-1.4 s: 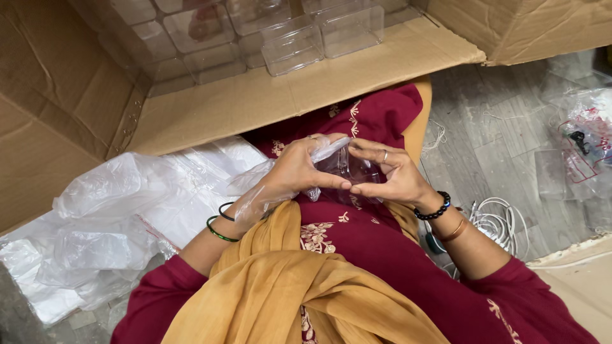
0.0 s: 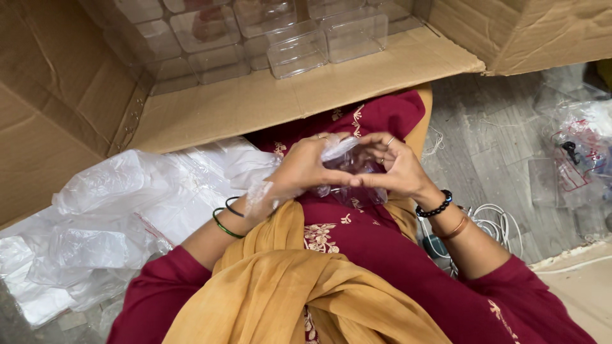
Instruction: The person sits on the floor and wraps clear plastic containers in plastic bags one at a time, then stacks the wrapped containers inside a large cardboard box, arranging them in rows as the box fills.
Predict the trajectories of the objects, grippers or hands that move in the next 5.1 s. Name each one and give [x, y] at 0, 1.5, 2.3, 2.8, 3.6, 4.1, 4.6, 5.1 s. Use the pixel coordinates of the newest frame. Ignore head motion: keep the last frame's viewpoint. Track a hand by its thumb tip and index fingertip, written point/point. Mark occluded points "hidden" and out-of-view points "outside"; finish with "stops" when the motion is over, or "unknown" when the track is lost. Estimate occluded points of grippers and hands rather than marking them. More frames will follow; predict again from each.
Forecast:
clear plastic container: [354, 175] [356, 155] [293, 169] [225, 154] [227, 143] [224, 135] [221, 130] [286, 56]
thin clear plastic bag: [287, 180] [306, 182] [244, 201] [213, 197] [220, 187] [221, 191] [219, 187] [240, 143]
left hand: [356, 189]/[350, 136] [362, 191]/[338, 115] [279, 162]/[274, 125] [234, 157]/[234, 93] [243, 121]/[224, 88] [255, 135]/[212, 89] [221, 138]/[219, 79] [216, 52]/[241, 51]
right hand: [361, 178]/[361, 141] [365, 165]/[368, 135] [315, 182]/[316, 145] [283, 167]/[286, 121] [285, 162]/[273, 114] [277, 158]/[274, 120] [277, 138]/[252, 105] [295, 69]/[319, 32]

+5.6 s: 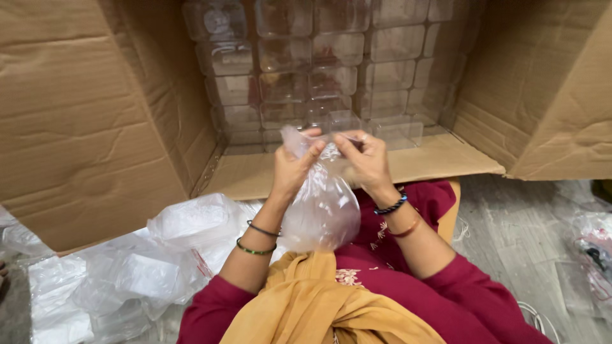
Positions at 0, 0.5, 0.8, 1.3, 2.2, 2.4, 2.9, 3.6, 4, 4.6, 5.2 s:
clear plastic container: [342, 126] [342, 126] [342, 126] [344, 116] [138, 286] [125, 296] [114, 281] stops
thin clear plastic bag: [318, 201] [321, 211] [335, 220] [339, 150] [137, 294] [130, 298] [129, 280] stops
clear plastic container: hidden hidden hidden hidden [340, 142] [338, 144] [298, 139] [293, 135] stops
thin clear plastic bag: hidden hidden hidden hidden hidden hidden [66, 260] [104, 231] [256, 185] [280, 186] [292, 195]
clear plastic container: [397, 134] [397, 134] [397, 134] [397, 134] [397, 134] [397, 134] [397, 134] [360, 130] [338, 129] stops
left hand: [321, 146]/[319, 137] [313, 155]/[316, 165] [287, 171]/[298, 183] [324, 109]/[331, 111] [120, 298]/[110, 296] [116, 294]/[119, 307] [93, 239]/[86, 233] [120, 202]/[138, 188] [263, 131]/[276, 117] [300, 148]/[298, 158] [276, 163]/[288, 165]
right hand: [334, 143]/[330, 139] [344, 152]/[341, 156] [352, 172]/[350, 171] [350, 114]/[343, 115] [335, 146]/[341, 109] [347, 157]/[348, 123] [321, 142]/[336, 121] [356, 134]/[377, 124] [309, 161]/[309, 138] [319, 145]/[316, 143] [332, 166]/[327, 164]

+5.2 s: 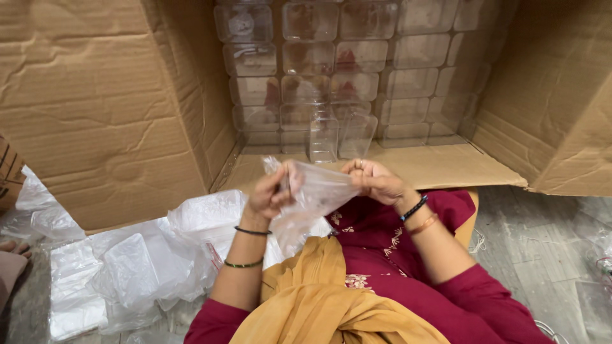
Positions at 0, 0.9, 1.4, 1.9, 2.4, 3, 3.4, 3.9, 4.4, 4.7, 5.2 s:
clear plastic container: [132, 268] [132, 268] [132, 268] [132, 268] [132, 268] [117, 275] [106, 298] [111, 296] hidden hidden hidden
thin clear plastic bag: [145, 269] [145, 269] [145, 269] [145, 269] [145, 269] [132, 279] [115, 291] [122, 289] hidden hidden hidden
clear plastic container: [323, 140] [310, 153] [326, 257] [103, 274] [67, 278] hidden hidden hidden hidden hidden hidden
thin clear plastic bag: [308, 196] [303, 162] [341, 248] [135, 249] [89, 265] hidden hidden hidden hidden hidden hidden
bag-wrapped plastic container: [210, 215] [210, 215] [210, 215] [205, 223] [176, 235] [114, 217] hidden hidden hidden hidden hidden
bundle of bag-wrapped containers: [156, 257] [156, 257] [156, 257] [156, 257] [156, 257] [156, 257] [156, 257] [156, 256] [130, 256] [122, 263] [139, 269]
left hand: [294, 163]/[306, 166] [304, 140]/[309, 130] [294, 244]/[310, 244] [123, 281]/[138, 294] [119, 269]/[127, 280] [114, 236]/[118, 234] [99, 249]/[114, 241] [102, 255]/[101, 255] [102, 257]/[108, 254] [133, 331]/outside [141, 305]/[135, 317]
right hand: [349, 169]/[345, 167] [335, 131]/[325, 124] [288, 209]/[287, 212] [237, 235]/[219, 198] [204, 254]/[197, 221] [145, 230]/[127, 190] [118, 173]/[94, 159] [163, 224]/[146, 219] [173, 282]/[126, 276] [167, 222]/[126, 215] [202, 280]/[174, 274]

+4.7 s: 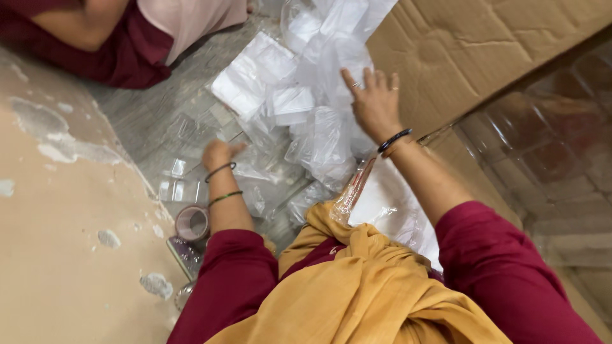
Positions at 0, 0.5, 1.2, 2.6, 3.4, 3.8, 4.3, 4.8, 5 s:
thin clear plastic bag: [306, 203] [306, 203] [306, 203] [306, 203] [312, 182] [345, 178] [432, 168] [569, 290] [551, 301]
bundle of bag-wrapped containers: [320, 110] [316, 124] [324, 101] outside outside outside hidden hidden hidden
left hand: [251, 141]/[226, 147] [273, 134]/[256, 132] [298, 104]/[252, 102] [304, 154]/[284, 154] [332, 199]/[323, 172] [367, 95]/[368, 80] [437, 139]/[462, 152] [588, 190]/outside [592, 220]/outside
right hand: [351, 109]/[342, 73] [328, 176]/[324, 152] [337, 166]/[318, 147] [312, 180]/[306, 163] [353, 142]/[354, 139] [348, 172]/[349, 160] [482, 226]/[497, 199] [510, 279]/[530, 272] [550, 265]/[562, 247]

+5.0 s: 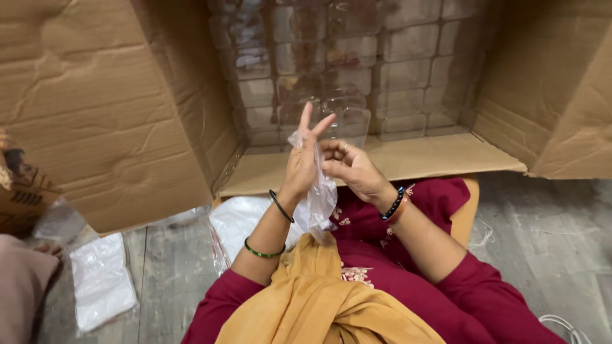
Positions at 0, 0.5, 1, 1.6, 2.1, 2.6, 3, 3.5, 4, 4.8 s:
clear plastic container: [351, 127] [351, 127] [351, 127] [351, 127] [360, 126] [343, 139] [297, 176] [254, 210] [202, 262] [178, 234]
thin clear plastic bag: [318, 191] [314, 183] [314, 178] [340, 205] [357, 139] [336, 147] [292, 189] [242, 218] [200, 260] [173, 240]
left hand: [298, 133]/[310, 116] [296, 136]/[310, 135] [325, 158]/[327, 162] [310, 169]/[314, 182] [346, 104]/[351, 102] [330, 111]/[337, 114] [270, 159]/[276, 162] [229, 200]/[248, 193] [179, 265]/[195, 237] [268, 170]/[242, 157]
right hand: [330, 164]/[327, 149] [322, 166]/[321, 155] [342, 159]/[340, 157] [356, 173]/[352, 176] [372, 111]/[371, 120] [357, 120]/[349, 122] [317, 161]/[315, 163] [277, 181]/[279, 185] [225, 209]/[228, 202] [297, 94]/[300, 86]

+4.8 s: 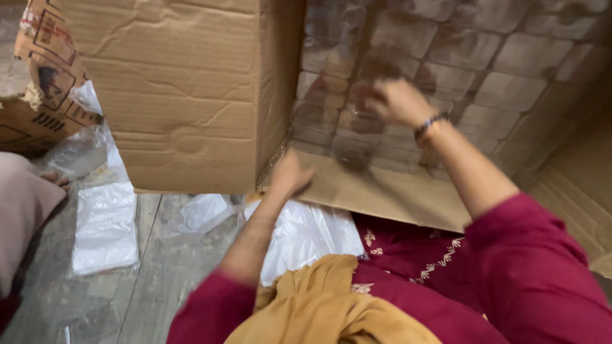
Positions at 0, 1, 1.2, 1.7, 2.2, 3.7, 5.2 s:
stack of clear plastic containers: [322, 81] [335, 55] [338, 55] [337, 51] [336, 51] [414, 75] [402, 136]
stack of clear plastic containers: hidden hidden hidden hidden outside hidden [449, 14]
left hand: [311, 171]/[286, 148] [341, 146]/[288, 123] [342, 146]/[290, 122] [337, 149]/[288, 115] [337, 146]/[287, 114] [339, 142]/[323, 89] [404, 25]/outside
right hand: [369, 104]/[374, 96] [348, 15]/outside [352, 16]/outside [356, 14]/outside [357, 13]/outside [465, 69]/[518, 23] [472, 29]/outside

